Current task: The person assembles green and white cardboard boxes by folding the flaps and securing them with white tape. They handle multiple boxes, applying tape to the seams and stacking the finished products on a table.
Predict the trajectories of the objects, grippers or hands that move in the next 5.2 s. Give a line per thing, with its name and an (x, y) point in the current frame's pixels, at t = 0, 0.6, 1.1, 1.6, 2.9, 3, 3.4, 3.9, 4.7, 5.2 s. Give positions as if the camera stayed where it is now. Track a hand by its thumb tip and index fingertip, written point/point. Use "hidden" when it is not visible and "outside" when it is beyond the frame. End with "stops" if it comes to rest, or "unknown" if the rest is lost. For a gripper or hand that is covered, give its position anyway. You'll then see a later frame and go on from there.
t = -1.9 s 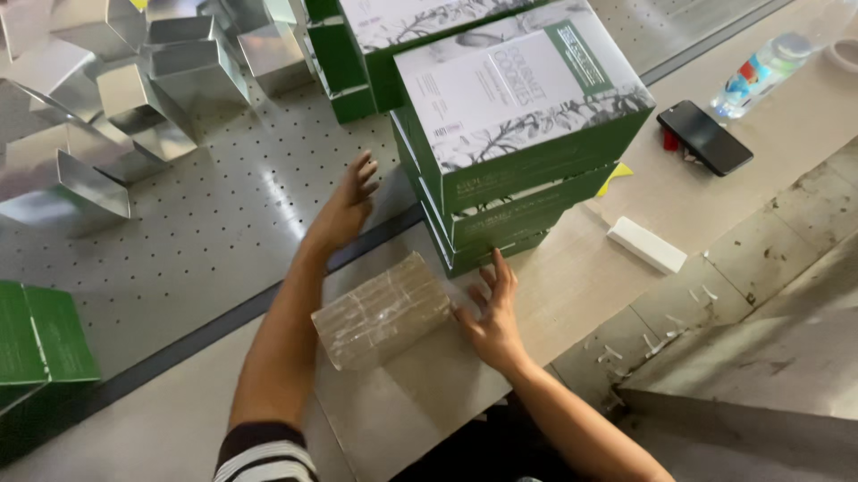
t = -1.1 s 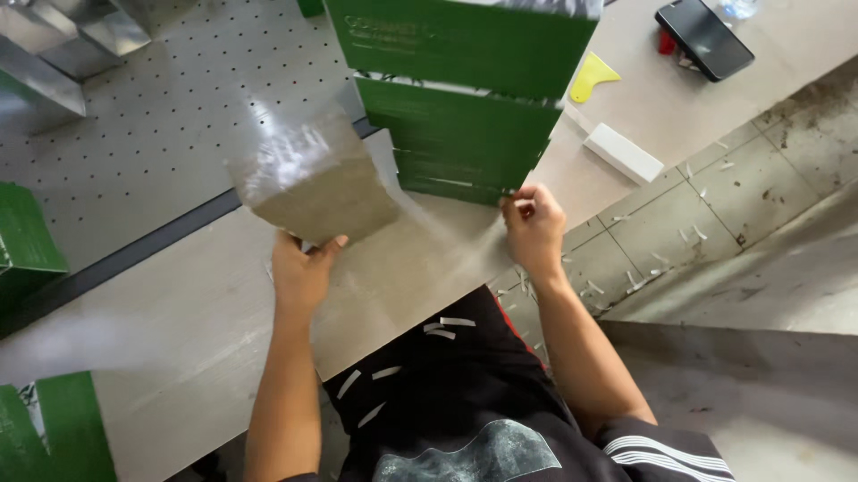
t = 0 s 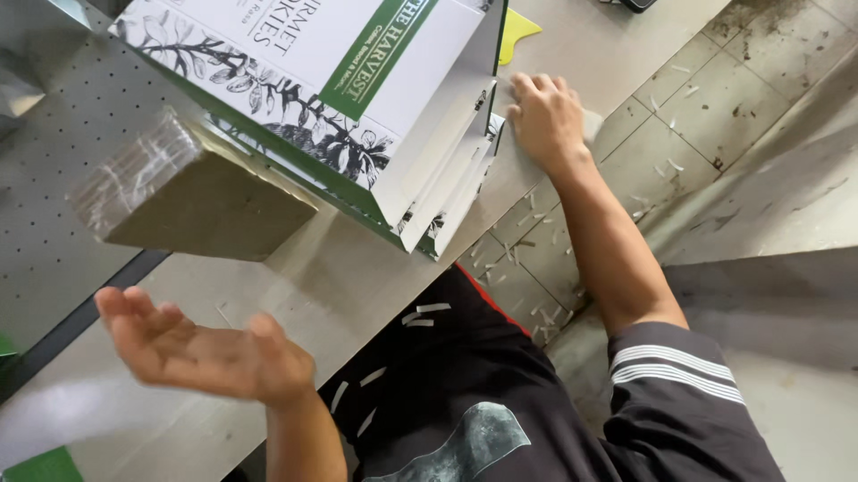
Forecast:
stack of green and white boxes: (355, 107) (361, 126) (403, 170) (445, 189) (451, 198) (451, 199) (452, 198) (453, 194) (450, 184) (450, 181)
flat white folding tool: (579, 123) (509, 214) (511, 250) (512, 284) (514, 280) (514, 281) (527, 249) (518, 279) (529, 271) (536, 271)
left hand: (262, 319)/(129, 326) (407, 295)/(373, 253) (367, 320)/(279, 258) (351, 266)/(375, 155) (353, 257)/(361, 217) (356, 256)/(354, 225) (351, 262)/(361, 217) (361, 271)/(372, 201) (359, 279)/(370, 179) (357, 288)/(377, 166)
right hand: (514, 119)/(520, 89) (491, 227)/(495, 178) (546, 253)/(549, 233) (472, 293)/(463, 268) (478, 290)/(460, 266) (475, 288)/(456, 264) (528, 268)/(532, 215) (478, 289)/(467, 262) (487, 286)/(478, 244) (485, 286)/(469, 250)

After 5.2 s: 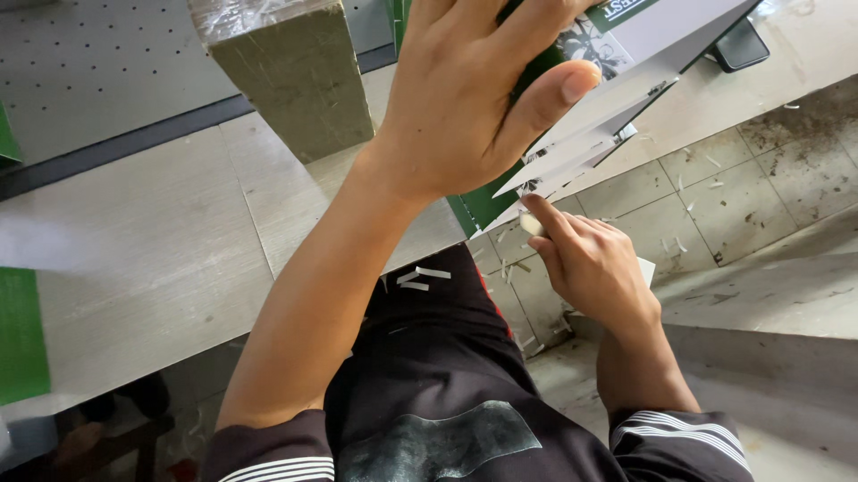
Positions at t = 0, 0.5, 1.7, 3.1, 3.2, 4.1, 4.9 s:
stack of green and white boxes: (597, 96) (602, 87) (592, 64) (584, 57) (588, 55) (587, 55) (612, 89)
flat white folding tool: (587, 248) (612, 227) (651, 227) (672, 202) (674, 204) (678, 202) (561, 278)
left hand: (582, 87)/(599, 13) (586, 82)/(603, 6) (587, 84)/outside (580, 93)/(606, 1) (581, 94)/(604, 5) (582, 99)/(601, 9) (635, 164)/(594, 20)
right hand: (537, 244)/(533, 207) (596, 248)/(613, 235) (569, 208)/(549, 170) (591, 197)/(574, 132) (594, 197)/(575, 134) (594, 193)/(576, 132) (540, 265)/(534, 246)

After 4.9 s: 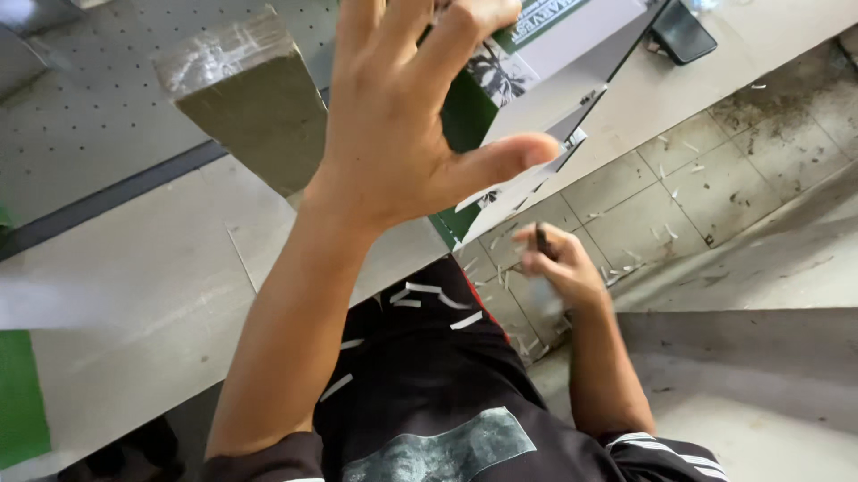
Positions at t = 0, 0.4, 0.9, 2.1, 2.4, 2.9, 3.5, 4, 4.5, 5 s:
stack of green and white boxes: (530, 94) (538, 83) (577, 101) (544, 95) (525, 122) (523, 127) (561, 90) (537, 108) (518, 119) (511, 117)
flat white folding tool: (544, 274) (477, 266) hidden (643, 138) (581, 260) (529, 270) (548, 268) (542, 277) (556, 256) (548, 249)
left hand: (558, 157)/(506, 35) (555, 80)/(512, 17) (477, 224)/(471, 197) (537, 81)/(545, 11) (503, 72)/(498, 31) (506, 73)/(489, 71) (534, 69)/(547, 14) (523, 80)/(526, 29) (516, 74)/(507, 34) (519, 76)/(505, 46)
right hand: (522, 265)/(515, 247) (513, 214)/(517, 224) (712, 83)/(668, 29) (568, 119)/(545, 110) (539, 293)/(558, 228) (486, 262)/(486, 243) (489, 253)/(475, 233) (507, 281)/(507, 232) (496, 255)/(500, 229) (494, 246)/(490, 219)

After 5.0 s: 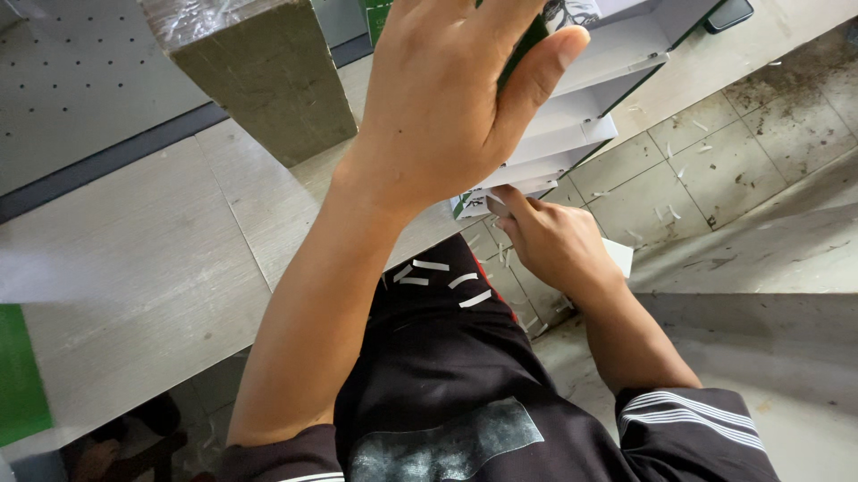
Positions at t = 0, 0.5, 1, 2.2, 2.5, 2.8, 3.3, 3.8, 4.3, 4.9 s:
stack of green and white boxes: (556, 91) (560, 85) (558, 87) (570, 66) (567, 64) (568, 60) (569, 50) (573, 48) (575, 35) (560, 65)
flat white folding tool: (563, 234) (572, 246) (568, 229) (621, 208) (628, 201) (622, 200) (645, 174) (672, 143) (726, 142) (657, 297)
left hand: (573, 42)/(554, 5) (573, 42)/outside (572, 41)/outside (564, 27)/outside (564, 24)/outside (567, 23)/outside (561, 16)/outside (563, 9)/outside (561, 16)/outside (537, 6)/outside
right hand: (506, 230)/(503, 201) (518, 235)/(501, 206) (499, 223)/(500, 180) (536, 197)/(544, 140) (528, 186)/(533, 139) (528, 179)/(526, 154) (568, 159)/(547, 113) (569, 139)/(594, 74) (582, 128)/(587, 97) (623, 358)/(600, 233)

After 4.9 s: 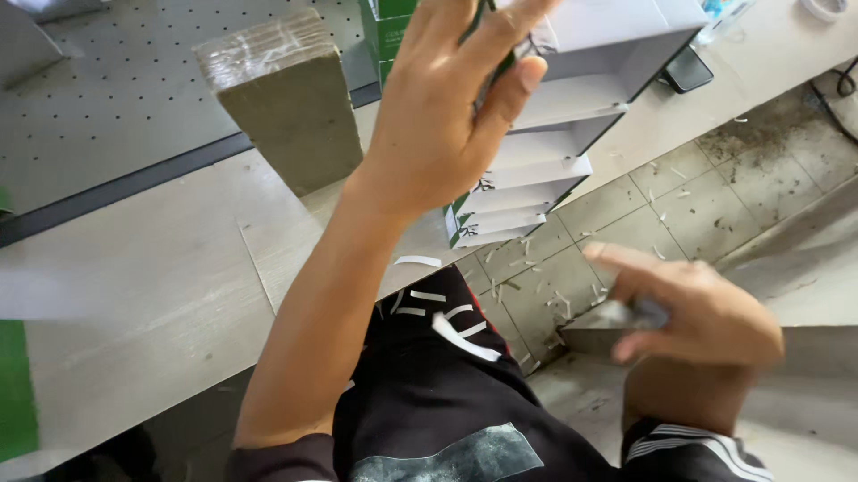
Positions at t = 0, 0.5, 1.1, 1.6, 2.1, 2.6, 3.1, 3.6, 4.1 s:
stack of green and white boxes: (550, 114) (519, 118) (641, 91) (684, 58) stops
stack of green and white boxes: (389, 37) (389, 37) (389, 37) (389, 37) outside outside (482, 0) (551, 58) (599, 36)
flat white folding tool: (641, 315) (560, 276) (637, 223) (671, 203) (611, 236) (490, 127) (522, 239) (522, 332) (612, 288)
left hand: (533, 67)/outside (434, 192)/(432, 179) (554, 144)/(535, 131) (520, 120)/(490, 93) (417, 85)/(370, 58) (418, 88)/(379, 61) (434, 148)/(400, 103) (430, 172)/(431, 125) outside
right hand: (613, 373)/(588, 257) (555, 231)/(544, 223) (669, 169)/(647, 161) (719, 143)/(699, 139) (621, 222)/(635, 185) (466, 60)/(483, 37) (495, 188)/(520, 154) (482, 294)/(513, 233) (599, 237)/(620, 200)

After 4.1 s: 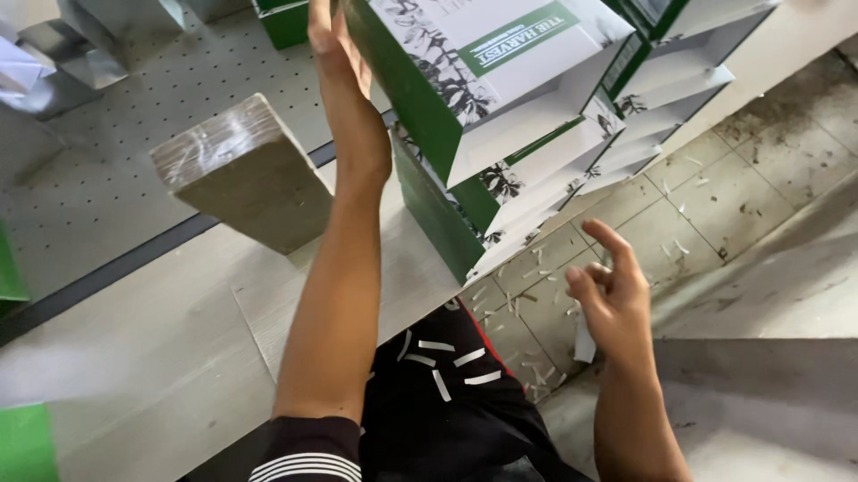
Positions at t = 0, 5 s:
stack of green and white boxes: (489, 120) (486, 166)
flat white folding tool: (587, 328) (536, 291)
left hand: (323, 57)/outside (461, 62)/(408, 105)
right hand: (568, 276)/(588, 233) (491, 289)/(489, 253)

